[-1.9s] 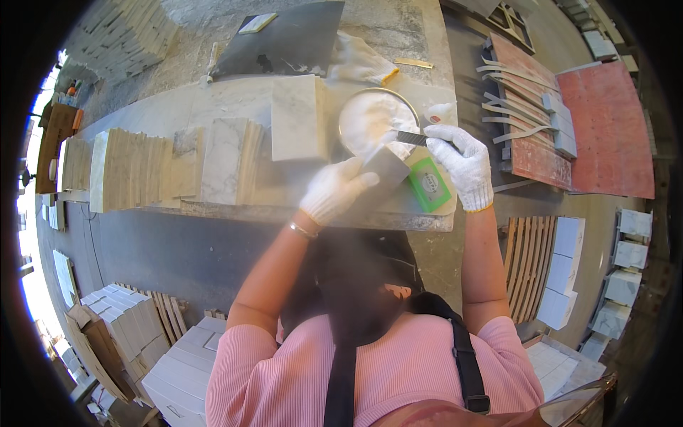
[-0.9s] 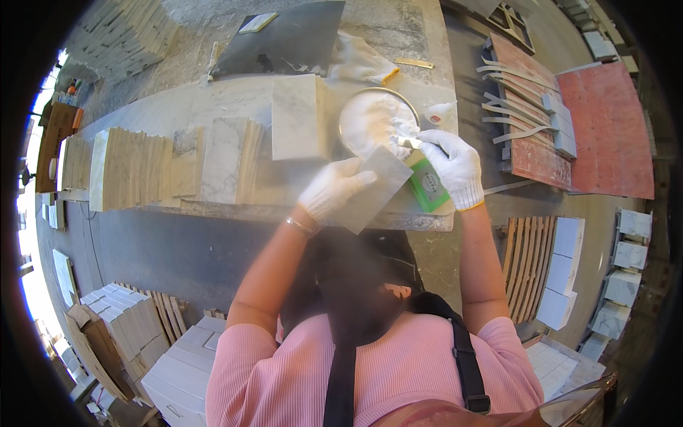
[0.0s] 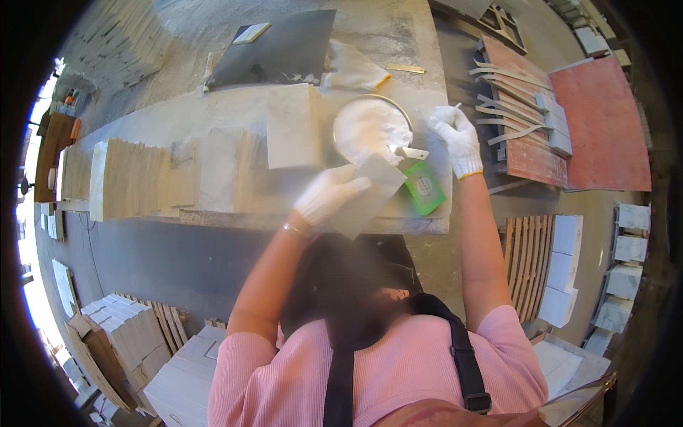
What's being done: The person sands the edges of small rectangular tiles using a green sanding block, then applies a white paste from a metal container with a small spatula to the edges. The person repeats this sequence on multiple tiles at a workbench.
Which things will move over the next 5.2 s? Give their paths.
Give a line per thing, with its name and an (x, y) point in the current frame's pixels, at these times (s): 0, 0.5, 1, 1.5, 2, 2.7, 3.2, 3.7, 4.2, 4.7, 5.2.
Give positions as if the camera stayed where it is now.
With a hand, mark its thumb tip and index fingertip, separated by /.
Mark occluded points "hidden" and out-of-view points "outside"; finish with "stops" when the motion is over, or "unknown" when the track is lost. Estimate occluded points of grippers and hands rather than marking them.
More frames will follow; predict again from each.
small gray marble tile: (364, 194) (365, 195) (365, 196) (365, 196) (365, 196) (364, 195) (365, 197) (364, 199) (344, 212) (322, 226) (333, 227)
thin metal scraper blade: (413, 153) (413, 153) (413, 153) (413, 153) (413, 153) (413, 153) (413, 153) (409, 150) (432, 183) (397, 206) (419, 189)
small white glue bottle: (443, 116) (412, 165) (409, 163) (409, 162) (409, 163) (454, 119) (425, 121) stops
green rectangular block with label: (424, 188) (424, 188) (424, 188) (424, 188) (424, 188) (424, 188) (424, 188) (424, 188) (424, 188) (428, 210) (448, 190)
left hand: (367, 183)/(368, 180) (369, 184)/(370, 179) (370, 185)/(368, 182) (371, 185)/(369, 181) (369, 185)/(368, 180) (370, 184)/(369, 181) (367, 182)/(371, 181) (361, 175)/(371, 178) (338, 198)/(344, 193) (321, 217)/(324, 204) (339, 222)/(338, 205)
right hand: (432, 120)/(433, 112) (404, 178)/(408, 152) (403, 176)/(407, 156) (404, 177)/(408, 154) (404, 175)/(407, 156) (449, 125)/(454, 110) (432, 128)/(436, 117) (408, 157)/(412, 140) (440, 192)/(443, 183) (406, 209)/(409, 202) (430, 196)/(433, 189)

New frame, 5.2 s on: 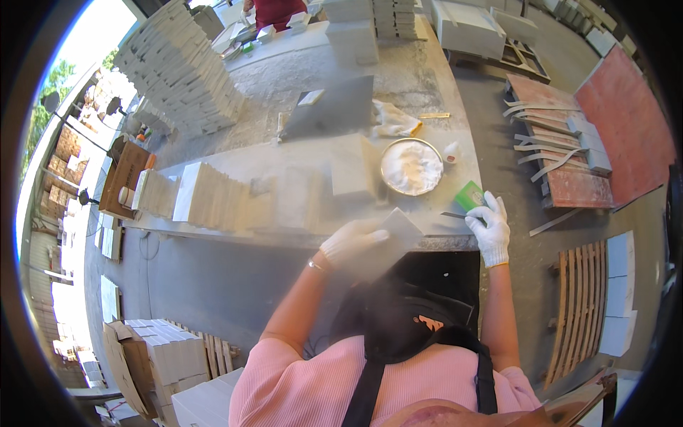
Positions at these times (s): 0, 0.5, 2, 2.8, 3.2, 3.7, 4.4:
small gray marble tile: (384, 244) (391, 242) (462, 232) (463, 233) (460, 233) (465, 229) (468, 231)
thin metal scraper blade: (459, 216) (442, 232) (491, 232) (485, 233) (481, 229) (485, 236) (489, 229)
green rectangular block with label: (472, 199) (460, 199) (424, 203) (414, 204) (391, 211) (399, 211) (399, 211)
left hand: (388, 237)/(389, 228) (392, 238)/(393, 225) (474, 232)/(473, 216) (433, 248)/(440, 227) (395, 258)/(407, 240) (458, 246)/(472, 225) (466, 248)/(482, 208)
right hand: (469, 221)/(471, 214) (454, 234)/(456, 228) (501, 238)/(497, 235) (496, 238)/(493, 237) (493, 236)/(490, 235) (500, 241)/(496, 240) (502, 231)/(499, 225)

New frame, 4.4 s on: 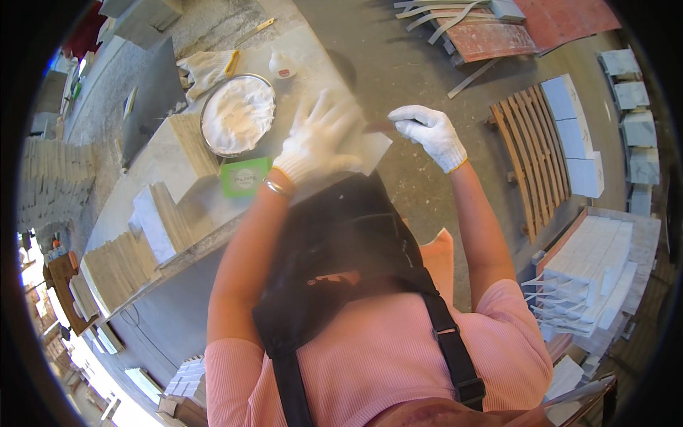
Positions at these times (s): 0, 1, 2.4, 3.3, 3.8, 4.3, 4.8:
small gray marble tile: (354, 142) (353, 143) (352, 141) (347, 133) (347, 133) (353, 139) (326, 151)
thin metal scraper blade: (381, 127) (381, 135) (375, 140) (394, 134) (407, 143) (407, 136) (390, 127)
green rectangular block with label: (245, 177) (245, 177) (245, 177) (233, 181) (233, 115) (239, 59) (239, 59)
left hand: (357, 167)/(357, 110) (352, 169)/(360, 115) (353, 168)/(357, 109) (277, 193)/(286, 174) (249, 49)/(266, 24) (347, 157)/(359, 118) (337, 182)/(330, 134)
right hand: (398, 126)/(392, 118) (400, 146)/(396, 134) (394, 147)/(388, 137) (405, 150)/(405, 131) (412, 159)/(412, 140) (411, 152)/(413, 135) (396, 130)/(395, 122)

